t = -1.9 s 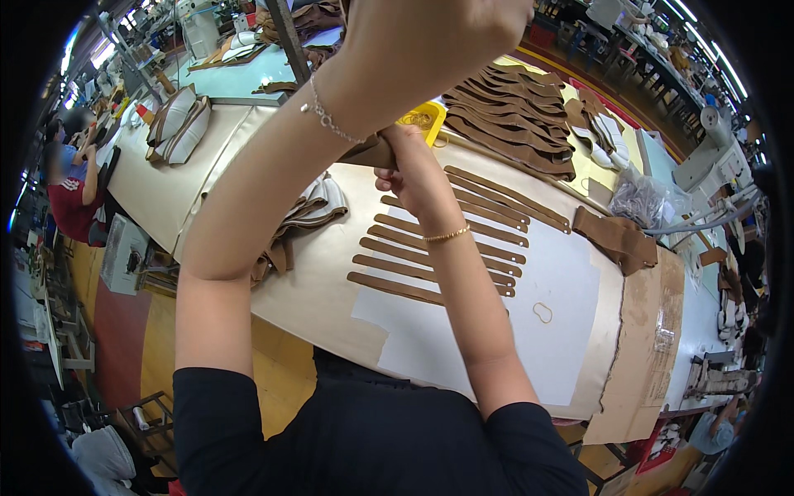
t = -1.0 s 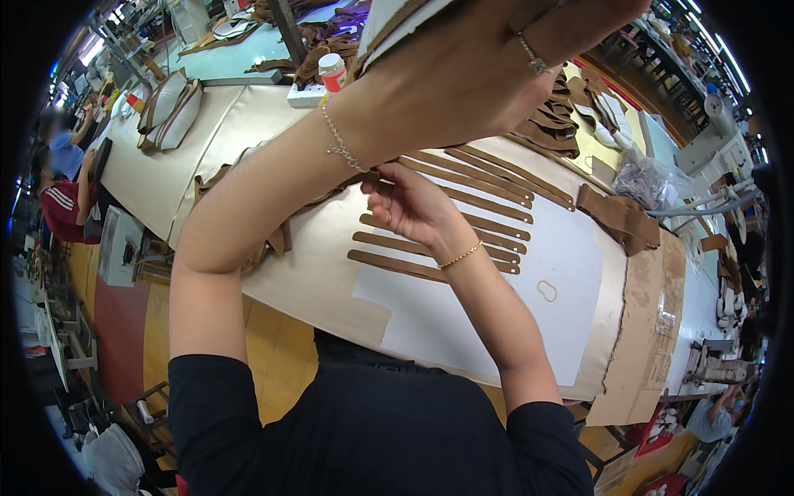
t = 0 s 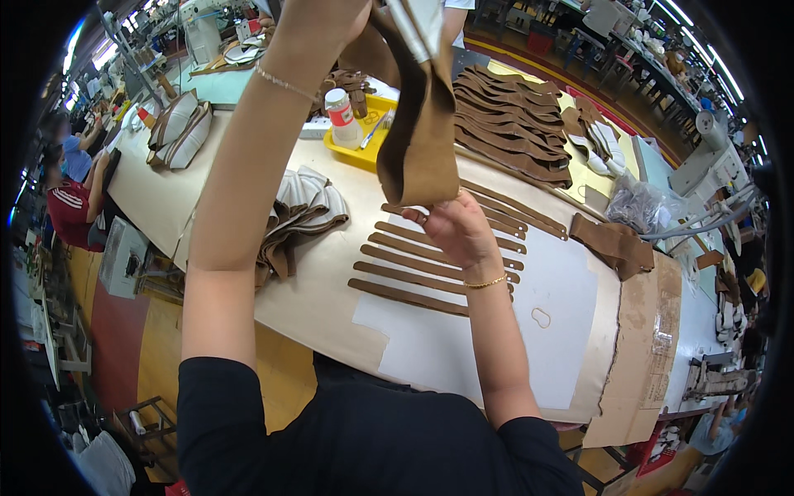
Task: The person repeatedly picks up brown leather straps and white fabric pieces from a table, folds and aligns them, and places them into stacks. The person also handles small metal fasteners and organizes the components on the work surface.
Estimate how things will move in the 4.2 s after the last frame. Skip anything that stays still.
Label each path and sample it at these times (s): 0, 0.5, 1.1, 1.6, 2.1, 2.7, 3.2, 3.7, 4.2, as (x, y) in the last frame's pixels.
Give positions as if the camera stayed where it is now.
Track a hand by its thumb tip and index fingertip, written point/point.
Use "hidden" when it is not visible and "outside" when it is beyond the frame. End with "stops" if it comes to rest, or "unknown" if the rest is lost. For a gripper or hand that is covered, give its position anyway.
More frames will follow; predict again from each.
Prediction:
brown leather shoe upper with white lining: (419, 112) (413, 90) (486, 272) (551, 127) (637, 168) (609, 226) (615, 295) (608, 266) (601, 262)
left hand: outside outside (407, 265)/(448, 216) (404, 69)/(417, 38) (507, 84)/(515, 74) (488, 177)/(531, 146) (568, 265)/(572, 261) (571, 264)/(571, 254) (347, 183)/(345, 176)
right hand: (433, 200)/(419, 172) (512, 170)/(515, 161) (587, 300)/(568, 254) (652, 211)/(670, 226) (719, 225)/(730, 228) (662, 287)/(677, 277) (651, 341)/(658, 333) (639, 294)/(646, 288) (649, 282)/(657, 277)

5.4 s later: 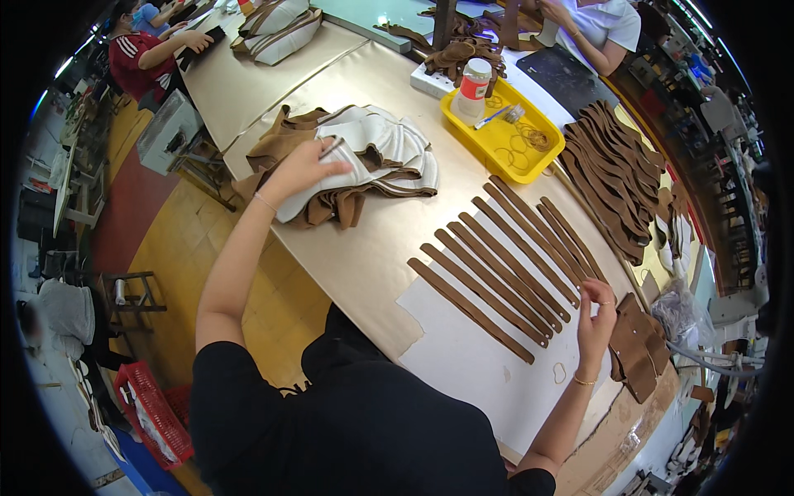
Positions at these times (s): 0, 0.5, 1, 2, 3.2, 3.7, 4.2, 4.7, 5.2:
brown leather shoe upper with white lining: (320, 180) (383, 91) (650, 313) (651, 225) (619, 239) (513, 125) hidden (704, 311) (662, 305)
left hand: (344, 163)/(335, 149) (273, 9)/outside (706, 201)/(721, 137) (630, 298)/(618, 184) outside unknown
right hand: (586, 291)/(586, 286) (499, 212)/(539, 170) (537, 201)/(565, 199) (566, 178)/(544, 148) (581, 199)/(560, 176) (536, 253)/(534, 204) (669, 321)/(601, 162) (616, 238)/(638, 225) (642, 167)/(694, 145)

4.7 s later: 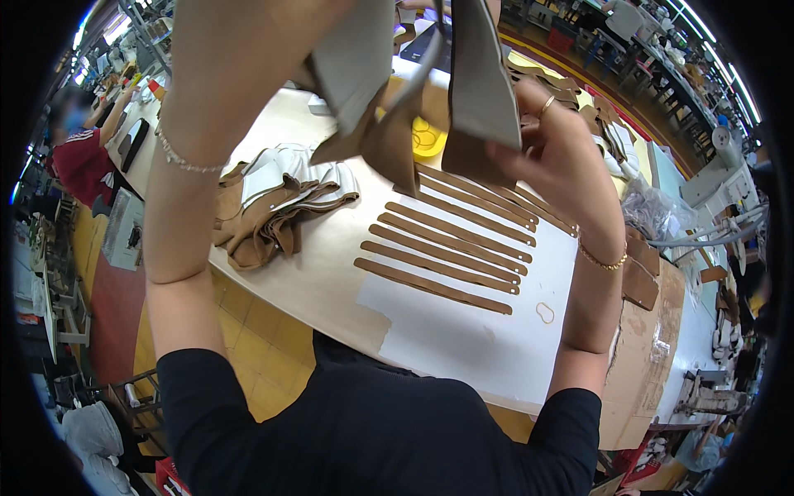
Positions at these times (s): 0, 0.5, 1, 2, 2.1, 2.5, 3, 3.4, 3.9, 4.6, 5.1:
brown leather shoe upper with white lining: (416, 99) (461, 146) (530, 81) (637, 295) (628, 291) (612, 288) (593, 279) stops
brown leather shoe upper with white lining: hidden hidden hidden hidden hidden hidden (261, 190) (259, 189) (228, 175) (163, 188) (239, 78)
left hand: outside outside outside (569, 258)/(593, 259) (567, 264)/(589, 263) (550, 292)/(578, 272) (319, 184)/(312, 150) (282, 176)/(291, 152) (209, 162)/(219, 131) (149, 167)/(145, 140) (249, 90)/(227, 14)
right hand: (489, 148)/(504, 126) (477, 76)/(521, 29) (658, 130)/(653, 72) (660, 331)/(665, 320) (655, 328)/(661, 318) (641, 337)/(649, 314) (620, 247)/(618, 225) (500, 209)/(485, 193) (328, 207)/(314, 189) (316, 197)/(306, 159) (323, 110)/(314, 63)

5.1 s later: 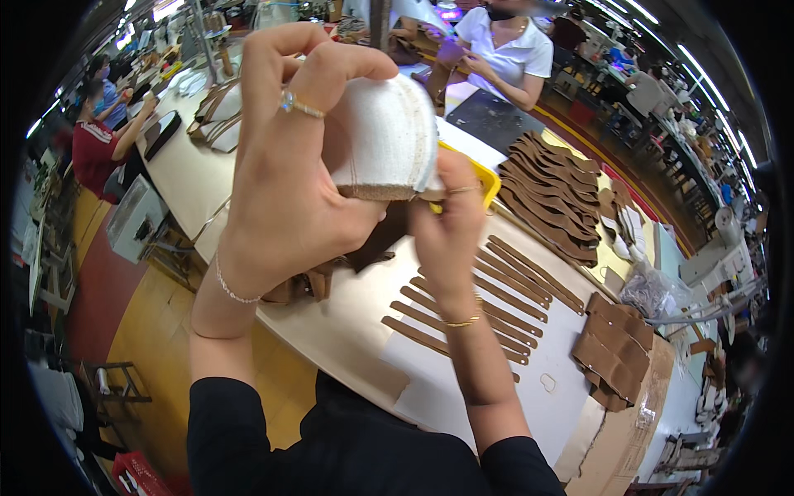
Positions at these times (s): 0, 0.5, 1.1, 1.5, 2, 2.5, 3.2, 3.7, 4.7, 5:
brown leather shoe upper with white lining: (382, 149) (593, 209) (601, 303) (593, 333) (593, 407) (582, 388) (594, 388) stops
brown leather shoe upper with white lining: hidden hidden hidden hidden hidden hidden (323, 224) (303, 209) (515, 187) (580, 225)
left hand: (369, 155)/(384, 70) (553, 162)/(553, 148) (503, 210)/(497, 224) (538, 230)/(536, 243) (572, 377)/(564, 371) (562, 370)/(578, 342) (322, 236)/(339, 205) (291, 190)/(304, 169) (464, 137)/(453, 109) (453, 168)/(453, 150)
right hand: (412, 185)/(421, 140) (633, 200)/(642, 185) (711, 287)/(685, 291) (657, 376)/(656, 381) (637, 428)/(640, 426) (619, 406)/(632, 405) (640, 341)/(650, 334) (615, 329)/(616, 325) (542, 200)/(557, 142) (618, 241)/(636, 217)

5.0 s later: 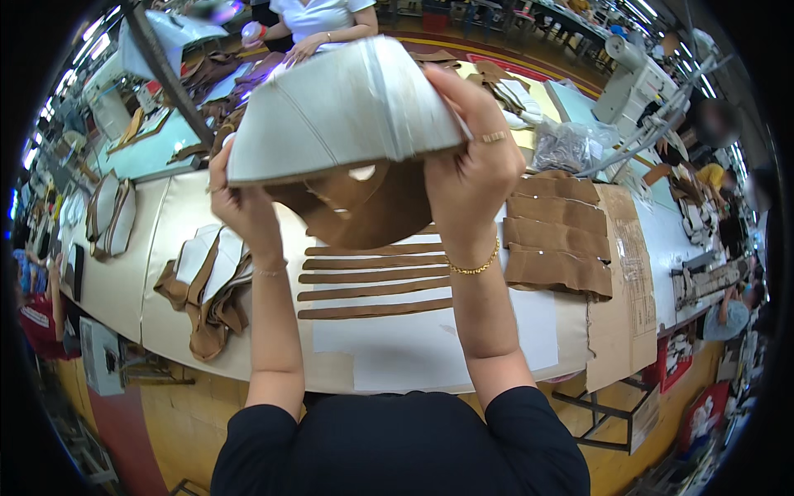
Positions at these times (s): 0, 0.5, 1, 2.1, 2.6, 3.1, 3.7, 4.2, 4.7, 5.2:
brown leather shoe upper with white lining: (354, 130) (458, 259) (543, 323) (546, 309) stops
brown leather shoe upper with white lining: hidden hidden hidden (210, 270) (223, 273) (221, 284) stops
left hand: (242, 156)/(236, 140) (371, 284)/(356, 280) (482, 300)/(468, 301) (219, 258)/(205, 244) (209, 254)/(206, 236) (213, 270)/(209, 248) (210, 292)/(206, 269) (211, 292)/(206, 269) (203, 294)/(200, 271) (204, 281)/(201, 266)
right hand: (437, 116)/(432, 76) (556, 229)/(552, 201) (624, 317)/(621, 319) (602, 233)/(605, 227) (411, 219)/(410, 214) (229, 237)/(239, 237) (215, 208)/(227, 208) (357, 143)/(365, 145) (362, 154)/(364, 153) (318, 125)/(329, 114)

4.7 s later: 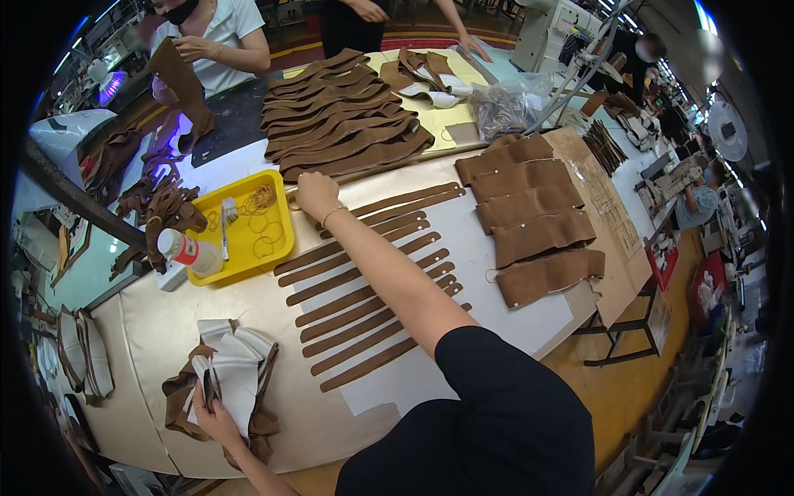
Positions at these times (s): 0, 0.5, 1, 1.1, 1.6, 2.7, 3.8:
brown leather shoe upper with white lining: (217, 391) (216, 392) (135, 407) (108, 406) (122, 405) (450, 383) (562, 308)
left hand: (212, 404)/(198, 382) (208, 394)/(197, 380) (146, 414)/(125, 407) (147, 411)/(115, 406) (181, 382)/(110, 367) (282, 458)/(246, 437) (505, 336)/(501, 312)
right hand: (303, 192)/(304, 189) (248, 183)/(254, 165) (190, 453)/(137, 383) (170, 472)/(116, 390) (147, 399)/(110, 353) (528, 274)/(525, 249) (600, 275)/(608, 253)

